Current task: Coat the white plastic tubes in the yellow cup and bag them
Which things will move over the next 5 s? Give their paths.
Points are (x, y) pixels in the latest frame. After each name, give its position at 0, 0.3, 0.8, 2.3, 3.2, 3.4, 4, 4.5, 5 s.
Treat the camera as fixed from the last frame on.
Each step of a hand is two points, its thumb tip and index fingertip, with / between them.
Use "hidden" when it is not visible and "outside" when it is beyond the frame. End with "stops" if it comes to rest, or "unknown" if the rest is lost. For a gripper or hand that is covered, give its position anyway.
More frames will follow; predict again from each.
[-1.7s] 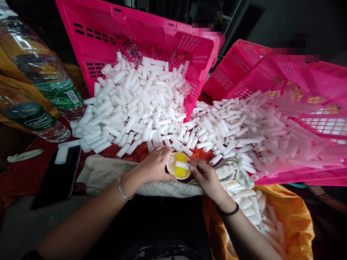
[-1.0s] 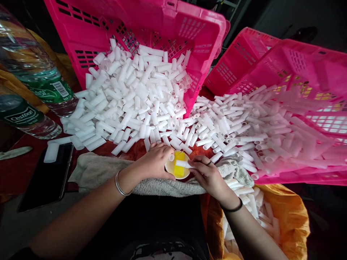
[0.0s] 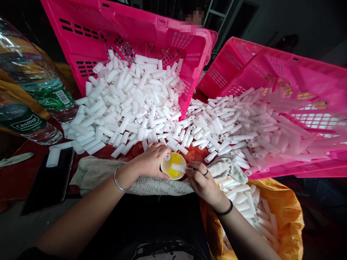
slim white plastic tube: (180, 168) (188, 164) (186, 170) hidden hidden hidden hidden hidden hidden
white plastic sleeve: (167, 157) (169, 160) (175, 170) hidden hidden hidden hidden hidden hidden
slim white plastic tube: hidden hidden hidden hidden (178, 165) (178, 168) (178, 172) (177, 172) (189, 167)
white plastic sleeve: hidden hidden hidden hidden (162, 163) (164, 161) (164, 161) (163, 160) (170, 165)
left hand: (168, 179)/(171, 156) (170, 160)/(173, 157) (173, 169)/(176, 163) (125, 154)/(126, 149) (169, 181)/(166, 163) (170, 182)/(170, 158) (169, 181)/(169, 158) (169, 180)/(168, 157) (170, 167)/(172, 159)
right hand: (189, 173)/(186, 171) (194, 167)/(192, 162) (190, 168)/(187, 170) (246, 170)/(244, 170) (184, 170)/(179, 164) (183, 171)/(179, 165) (183, 175)/(180, 171) (185, 177)/(183, 175) (192, 168)/(191, 165)

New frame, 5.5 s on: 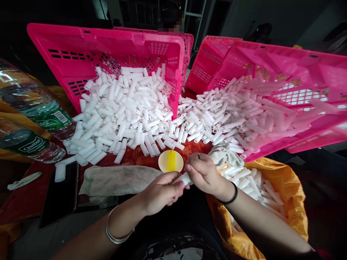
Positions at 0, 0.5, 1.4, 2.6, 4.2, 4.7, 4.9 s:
slim white plastic tube: hidden hidden (177, 154) (174, 167) hidden hidden hidden
white plastic sleeve: hidden hidden (148, 167) (163, 159) hidden hidden hidden
slim white plastic tube: hidden hidden hidden hidden hidden (184, 155) (175, 155)
white plastic sleeve: hidden hidden hidden hidden (144, 150) (138, 166) (138, 161)
left hand: (183, 179)/(183, 189) (132, 157)/(130, 149) (146, 169)/(148, 167) (171, 178)/(167, 155) (140, 151)/(149, 151) (135, 168)/(142, 163) (132, 165)/(139, 165)
right hand: (186, 164)/(192, 176) (232, 165)/(238, 164) (181, 157)/(176, 152) (179, 169)/(177, 168) (218, 149)/(217, 152) (189, 156)/(188, 154) (181, 159)/(175, 153)

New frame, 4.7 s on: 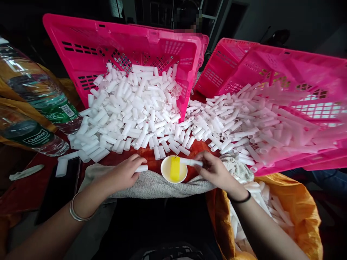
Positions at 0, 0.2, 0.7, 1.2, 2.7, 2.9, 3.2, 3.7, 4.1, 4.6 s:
slim white plastic tube: (190, 162) (180, 160) (178, 167) (180, 175) (200, 199) hidden hidden hidden hidden hidden
white plastic sleeve: (140, 168) (141, 163) (166, 165) (165, 166) (192, 200) hidden hidden hidden hidden hidden
slim white plastic tube: hidden hidden hidden hidden hidden hidden hidden (180, 164) (178, 169) (179, 174)
white plastic sleeve: hidden hidden hidden hidden (153, 153) (153, 153) (150, 156) (146, 161) (164, 169) (163, 167)
left hand: (137, 170)/(145, 165) (134, 167)/(141, 167) (173, 186)/(170, 160) (172, 184)/(169, 160) (183, 199)/(190, 190) (146, 158)/(158, 155) (146, 159)/(151, 159) (142, 166)/(148, 162) (170, 184)/(169, 161) (171, 185)/(168, 160)
right hand: (196, 163)/(194, 161) (186, 166)/(180, 159) (185, 171)/(179, 167) (185, 177)/(180, 172) (209, 186)/(213, 199) unknown

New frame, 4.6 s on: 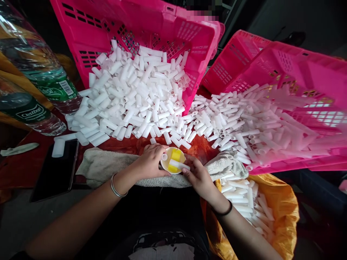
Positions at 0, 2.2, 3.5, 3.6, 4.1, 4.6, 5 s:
thin wooden stick: hidden hidden (181, 148) (180, 148) (181, 145) (187, 165) hidden
left hand: (169, 175)/(169, 151) (165, 173)/(166, 143) (168, 174)/(169, 144) (168, 174)/(169, 144) (168, 173)/(169, 147) (167, 174)/(169, 146) (163, 162)/(164, 138)
right hand: (184, 169)/(179, 162) (237, 187)/(241, 175) (182, 144)/(181, 148) (181, 144)/(180, 148) (189, 141)/(185, 143) (195, 163)/(191, 166) (190, 147)/(187, 149)

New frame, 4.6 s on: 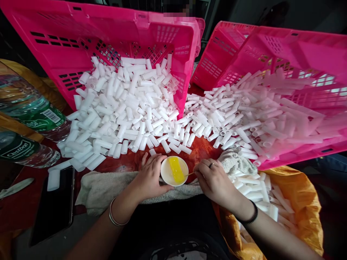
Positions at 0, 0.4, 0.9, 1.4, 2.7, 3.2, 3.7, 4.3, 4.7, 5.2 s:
slim white plastic tube: hidden hidden hidden (200, 151) (179, 165) (179, 164) (188, 164) (192, 181) hidden hidden
white plastic sleeve: hidden hidden (151, 160) (145, 171) (163, 169) (163, 169) (162, 167) (184, 182) hidden hidden
left hand: (171, 186)/(168, 157) (165, 175)/(161, 149) (150, 161)/(156, 159) (141, 174)/(149, 166) (172, 188)/(167, 164) (172, 188)/(167, 162) (171, 179)/(164, 164) (186, 188)/(185, 185) (163, 167)/(164, 153) (138, 139)/(141, 136)
right hand: (197, 172)/(194, 174) (190, 155)/(188, 157) (195, 137)/(191, 140) (200, 151)/(195, 147) (185, 167)/(180, 163) (185, 167)/(181, 165) (198, 171)/(191, 172) (193, 178)/(192, 183) unknown

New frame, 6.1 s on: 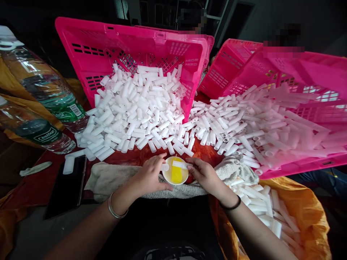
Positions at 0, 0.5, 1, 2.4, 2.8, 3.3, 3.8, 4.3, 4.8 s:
slim white plastic tube: hidden hidden hidden hidden (196, 142) (181, 167) (181, 169) (182, 170) (188, 164)
white plastic sleeve: hidden hidden hidden (152, 147) (151, 152) (161, 165) (166, 167) (165, 167) (167, 161)
left hand: (171, 186)/(167, 159) (173, 186)/(171, 159) (172, 186)/(170, 159) (146, 147)/(155, 147) (151, 156)/(153, 151) (170, 182)/(165, 163) (173, 187)/(171, 162) (173, 187)/(170, 161) (168, 165)/(169, 162)
right hand: (187, 167)/(182, 161) (188, 169)/(184, 167) (188, 169)/(184, 166) (232, 158)/(230, 158) (199, 146)/(192, 140) (186, 170)/(180, 166) (188, 171)/(183, 167) (187, 171)/(185, 168) (194, 168)/(192, 162)

